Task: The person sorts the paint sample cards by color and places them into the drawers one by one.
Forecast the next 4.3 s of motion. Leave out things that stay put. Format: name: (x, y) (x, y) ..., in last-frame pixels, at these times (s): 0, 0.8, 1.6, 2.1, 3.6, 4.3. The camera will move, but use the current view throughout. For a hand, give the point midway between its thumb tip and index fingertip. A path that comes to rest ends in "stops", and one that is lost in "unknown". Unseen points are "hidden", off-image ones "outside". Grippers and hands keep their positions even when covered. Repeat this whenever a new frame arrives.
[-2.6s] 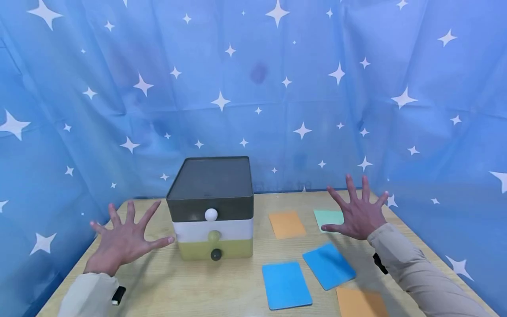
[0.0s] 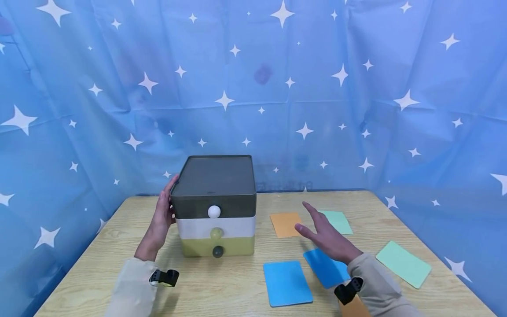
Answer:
right hand: (307, 214) (273, 226) (255, 236) (240, 231) (216, 213) (214, 220)

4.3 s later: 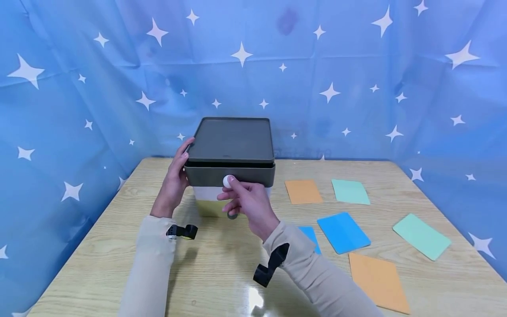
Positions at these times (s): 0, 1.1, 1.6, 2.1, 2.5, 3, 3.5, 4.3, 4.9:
dark gray drawer with white knob: (230, 175) (227, 193) (226, 200) (226, 205) stops
right hand: (231, 184) (227, 208) (226, 218) (226, 225) (226, 226) (227, 264) (262, 273) (294, 256) (303, 252)

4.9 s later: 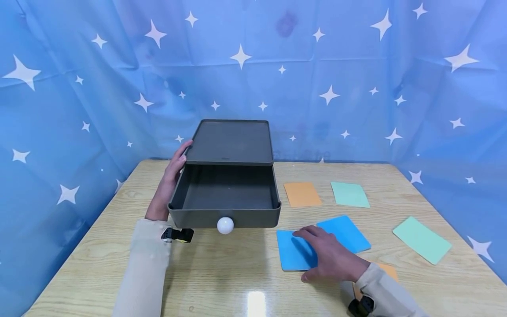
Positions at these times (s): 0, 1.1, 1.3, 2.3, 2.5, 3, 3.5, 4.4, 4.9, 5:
blue paint sample card: (299, 250) (302, 250) (304, 248) (309, 218) (309, 204) (294, 179) (267, 180) (238, 185) (238, 197) (238, 197)
right hand: (302, 256) (304, 257) (305, 254) (310, 223) (312, 209) (296, 188) (269, 190) (240, 190) (266, 181) (279, 179)

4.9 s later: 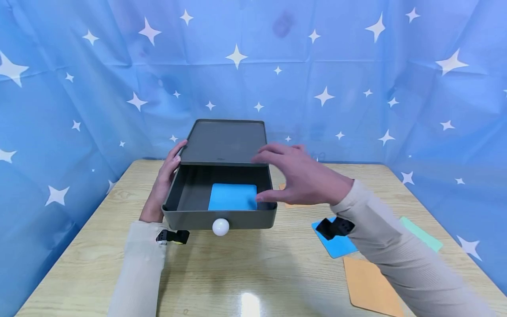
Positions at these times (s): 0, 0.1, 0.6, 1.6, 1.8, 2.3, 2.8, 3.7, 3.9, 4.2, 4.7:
blue paint sample card: (337, 239) (337, 239) (337, 239) (333, 237) (331, 235) (330, 224) (327, 210) (310, 188) (305, 183) (292, 180) (266, 175)
right hand: (262, 182) (275, 180) (323, 212) (332, 233) (332, 234) (332, 226) (330, 215) (314, 194) (309, 190) (298, 189) (274, 187)

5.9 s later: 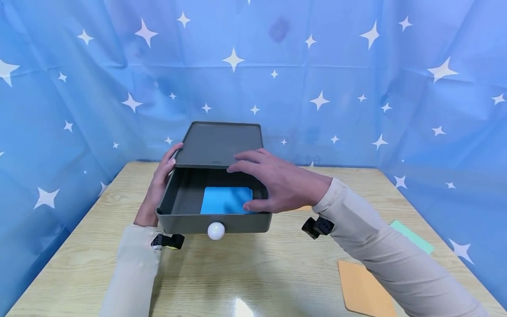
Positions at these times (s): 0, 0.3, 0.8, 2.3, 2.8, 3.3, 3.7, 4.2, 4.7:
dark gray drawer with white knob: (215, 215) (215, 215) (215, 215) (217, 200) (219, 180) stops
white drawer with green knob: hidden hidden hidden hidden (217, 199) (217, 199) (217, 199) (220, 198) (218, 210)
right hand: (243, 190) (249, 192) (243, 202) (218, 224) (221, 196) (222, 197) (225, 216) (220, 211) (218, 227)

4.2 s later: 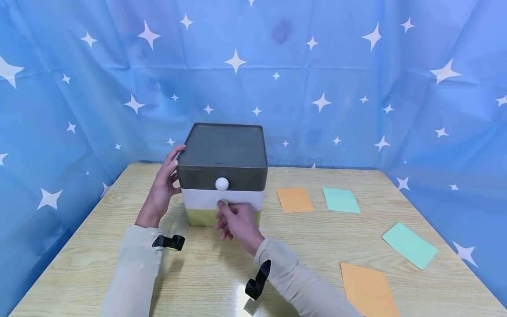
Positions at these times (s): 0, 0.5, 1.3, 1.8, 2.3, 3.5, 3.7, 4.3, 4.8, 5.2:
white drawer with green knob: (222, 200) (220, 211) (216, 230) stops
orange paint sample card: (295, 200) (295, 200) (295, 200) (295, 200) (295, 200) (290, 200) (290, 200) (295, 205) (264, 218) (240, 217)
right hand: (222, 212) (220, 229) (214, 256) (220, 276) (284, 278) (295, 200) (296, 200) (303, 209) (278, 226) (251, 222)

